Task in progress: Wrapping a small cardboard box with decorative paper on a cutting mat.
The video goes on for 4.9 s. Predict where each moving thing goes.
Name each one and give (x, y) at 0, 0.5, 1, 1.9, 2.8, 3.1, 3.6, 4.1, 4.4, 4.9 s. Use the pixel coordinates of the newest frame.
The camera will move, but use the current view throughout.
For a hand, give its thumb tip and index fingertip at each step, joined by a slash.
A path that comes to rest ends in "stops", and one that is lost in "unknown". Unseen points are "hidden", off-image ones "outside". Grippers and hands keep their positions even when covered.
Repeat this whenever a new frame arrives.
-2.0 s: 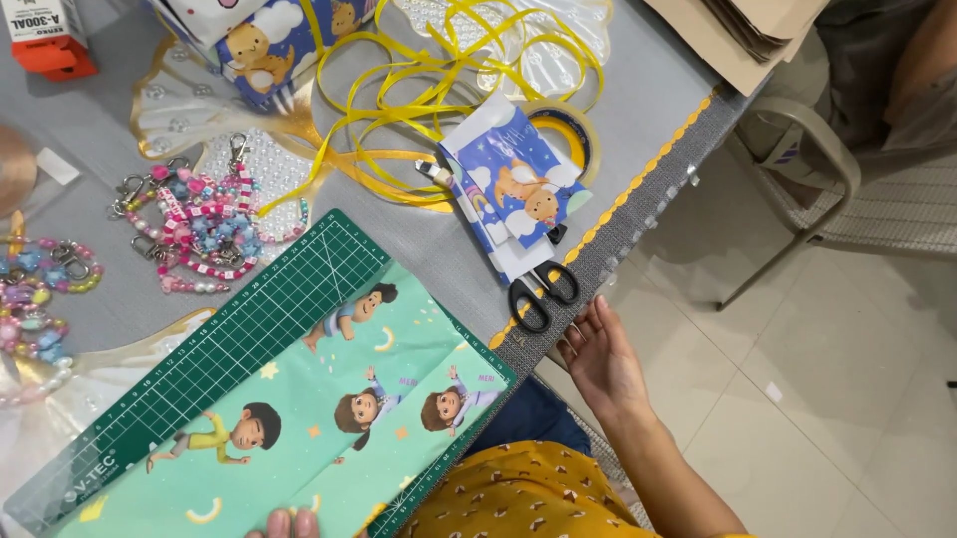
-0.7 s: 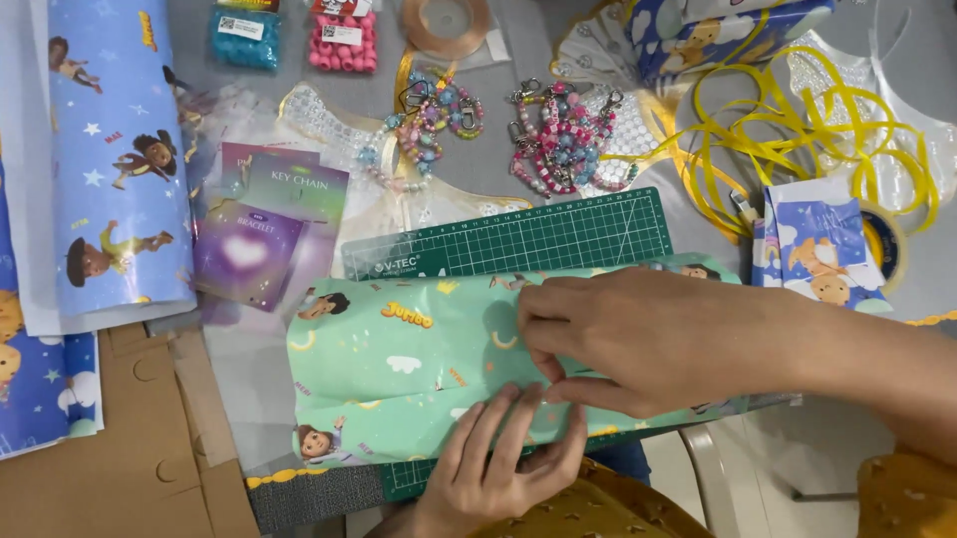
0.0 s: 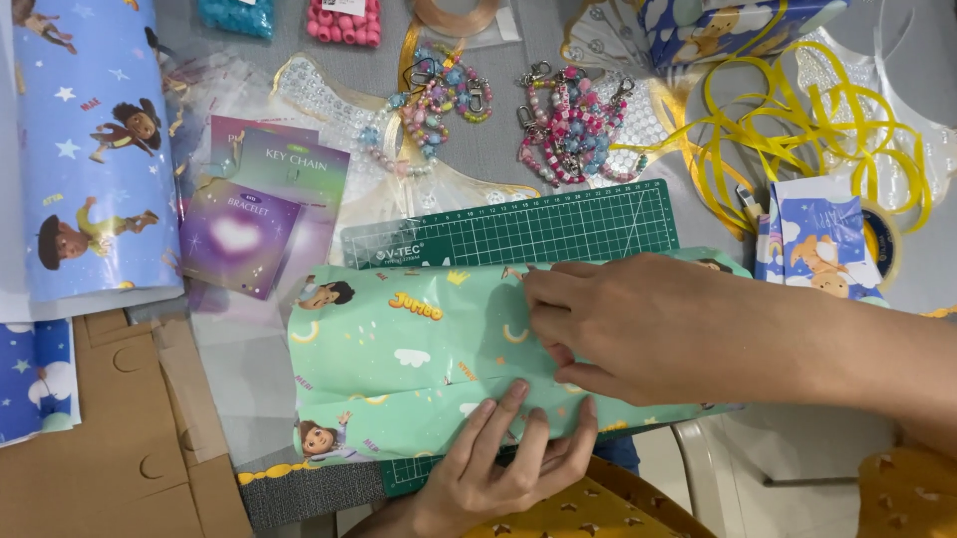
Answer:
box wrapped in mint-green cartoon paper: (519, 357) (521, 354) (520, 358) (473, 398) (463, 396) (445, 384) (438, 391) (461, 383) (457, 386) (443, 383)
left hand: (595, 431)/(593, 406) (583, 418)/(593, 405) (591, 429)/(592, 404) (527, 533)/(479, 364) (448, 524)/(295, 414) (609, 460)/(555, 265) (583, 446)/(564, 280) (628, 432)/(620, 284) (619, 432)/(576, 282) (597, 440)/(591, 282)
right hand: (554, 373)/(577, 345) (556, 384)/(565, 338) (556, 344)/(537, 261) (590, 443)/(563, 275) (584, 510)/(557, 369) (583, 414)/(582, 364) (640, 391)/(640, 368) (639, 435)/(624, 427) (671, 417)/(654, 415) (655, 356)/(651, 359)

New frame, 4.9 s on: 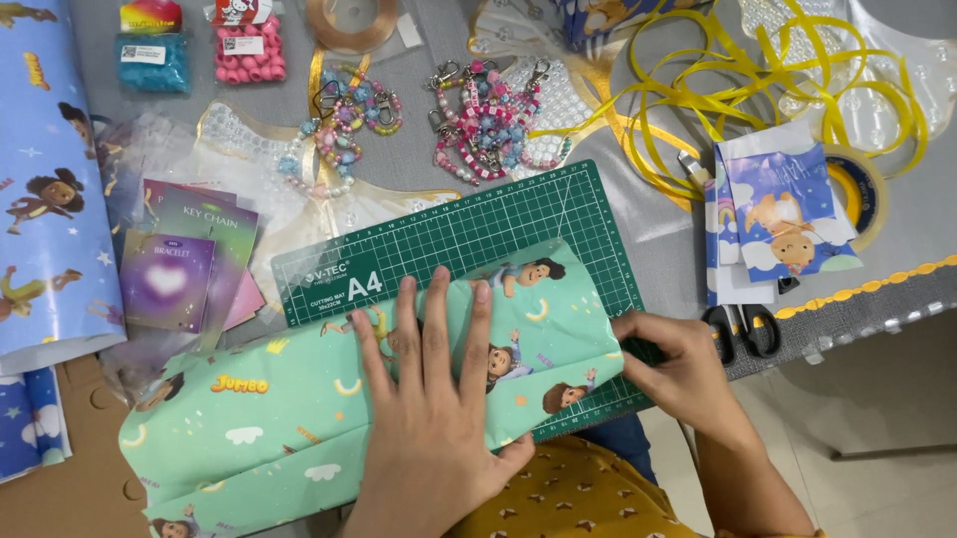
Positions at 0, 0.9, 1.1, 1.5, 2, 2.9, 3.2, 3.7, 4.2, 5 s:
left hand: (541, 441)/(484, 288) (531, 435)/(481, 290) (534, 434)/(480, 289) (539, 427)/(478, 289) (512, 385)/(476, 286) (541, 425)/(488, 289) (543, 413)/(488, 289) (596, 451)/(480, 294) (515, 394)/(482, 293) (534, 397)/(524, 308)
right hand: (602, 349)/(601, 351) (527, 387)/(529, 371) (569, 337)/(580, 350) (554, 365)/(586, 295) (527, 454)/(504, 442) (531, 449)/(536, 415) (492, 455)/(526, 409) outside/(477, 410) outside/(489, 379) (534, 361)/(566, 274)

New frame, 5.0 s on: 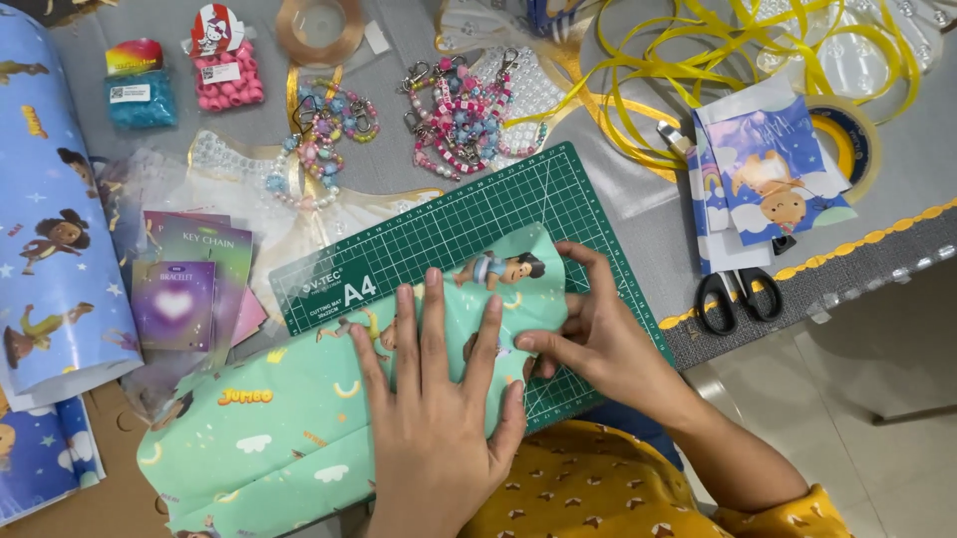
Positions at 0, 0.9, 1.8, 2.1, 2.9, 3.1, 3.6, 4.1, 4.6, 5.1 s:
left hand: (520, 381)/(500, 294) (525, 390)/(511, 311) (531, 400)/(502, 307) (535, 399)/(476, 311) (537, 396)/(467, 311) (534, 383)/(468, 308) (526, 439)/(486, 326) (509, 426)/(495, 332) (534, 401)/(498, 364) (518, 392)/(507, 381)
right hand: (522, 346)/(548, 256) (552, 378)/(557, 366) (581, 332)/(566, 301) (557, 273)/(524, 197) (486, 319)/(430, 264) (511, 239)/(483, 195) (517, 418)/(499, 389) (513, 391)/(501, 373) (513, 394)/(496, 360) (549, 446)/(491, 316)

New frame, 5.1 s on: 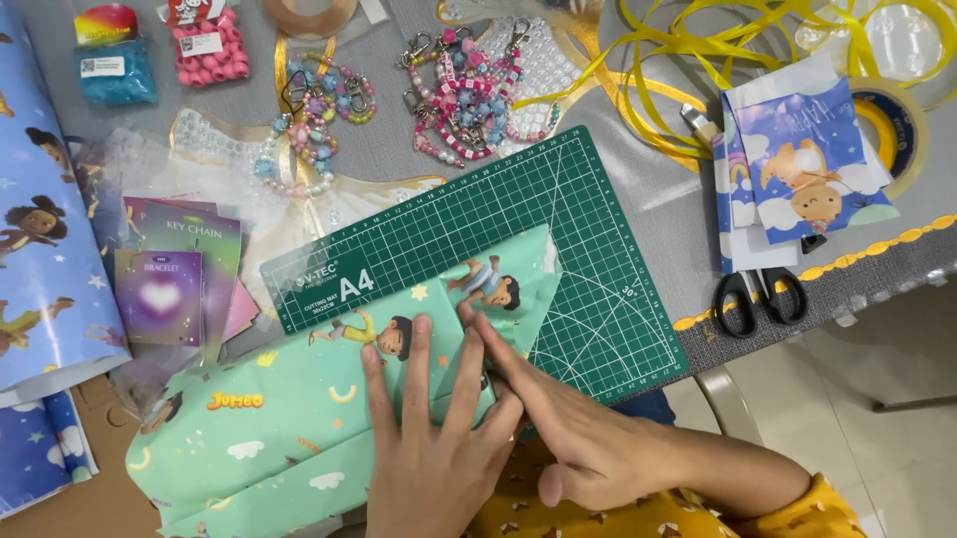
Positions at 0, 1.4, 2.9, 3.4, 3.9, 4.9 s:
left hand: (515, 400)/(503, 388) (565, 396)/(482, 347) (559, 388)/(498, 347) (552, 379)/(486, 336) (553, 384)/(506, 373) (547, 426)/(497, 409)
right hand: (547, 483)/(487, 323) (484, 263)/(496, 234) (537, 253)/(550, 208) (510, 244)/(528, 228) (539, 314)/(497, 304) (522, 368)/(517, 341)

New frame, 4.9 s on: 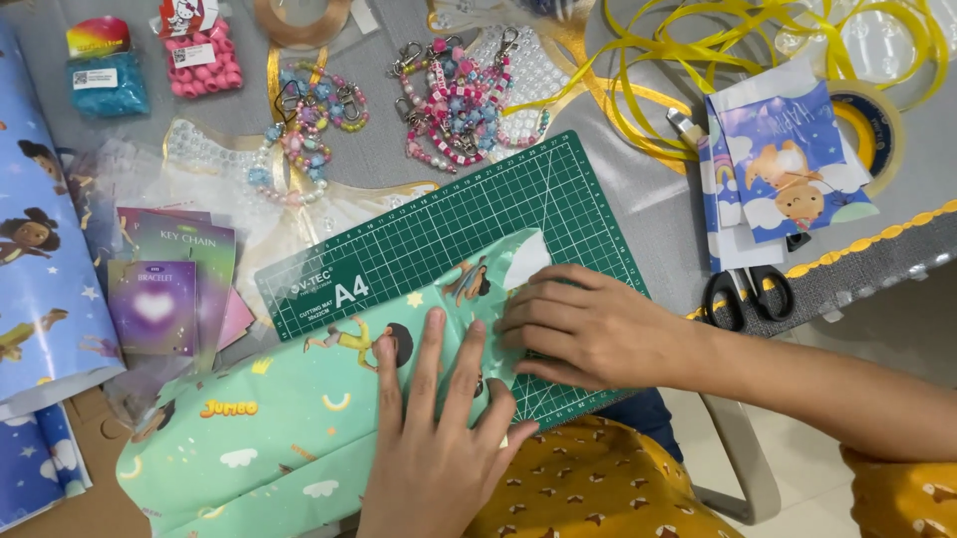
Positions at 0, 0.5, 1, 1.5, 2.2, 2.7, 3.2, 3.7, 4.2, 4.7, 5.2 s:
box wrapped in mint-green cartoon paper: (338, 398) (336, 394) (327, 404) (326, 405) (375, 372) (371, 315) (368, 287) stops
left hand: (538, 425)/(488, 410) (533, 425)/(487, 390) (531, 405)/(498, 373) (513, 371)/(417, 289) (530, 438)/(536, 375) (459, 522)/(440, 431) (423, 425)/(426, 379) (451, 384)/(449, 349) (460, 368)/(444, 348) (458, 364)/(463, 333) (478, 366)/(493, 344)
right hand: (511, 368)/(506, 341) (489, 324)/(498, 314) (499, 393)/(450, 311) (449, 308)/(423, 277) (566, 319)/(551, 304) (552, 407)/(558, 344) (540, 404)/(546, 364) (566, 380)/(561, 371) (556, 392)/(549, 370) (535, 410)/(552, 392) (507, 391)/(528, 377)

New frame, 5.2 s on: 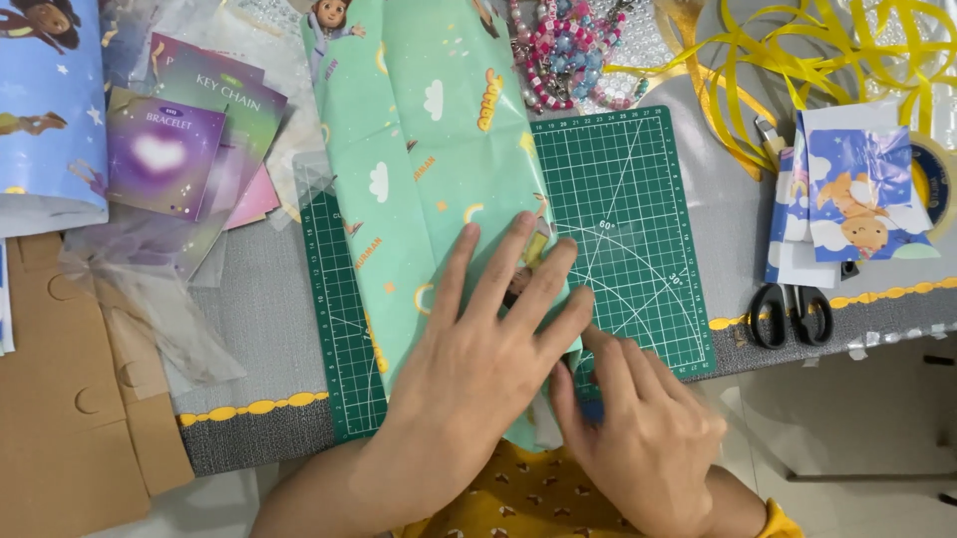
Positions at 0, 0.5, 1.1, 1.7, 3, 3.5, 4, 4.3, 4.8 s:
box wrapped in mint-green cartoon paper: (444, 206) (441, 208) (445, 208) (457, 214) (457, 235) (460, 227) (458, 231) (461, 233) (464, 245)
left hand: (543, 317)/(575, 294) (527, 316)/(568, 303) (539, 308)/(561, 318) (419, 445)/(430, 419) (476, 388)/(485, 369) (554, 471)/(547, 429) (541, 528)/(525, 491) outside/(541, 436) outside/(583, 441)
right hand: (564, 353)/(586, 345) (578, 374)/(608, 423) (554, 364)/(590, 401) (593, 441)/(590, 425) (572, 367)/(515, 319) (579, 360)/(523, 323) (590, 363)/(521, 322) (599, 377)/(523, 325) (611, 374)/(524, 327)

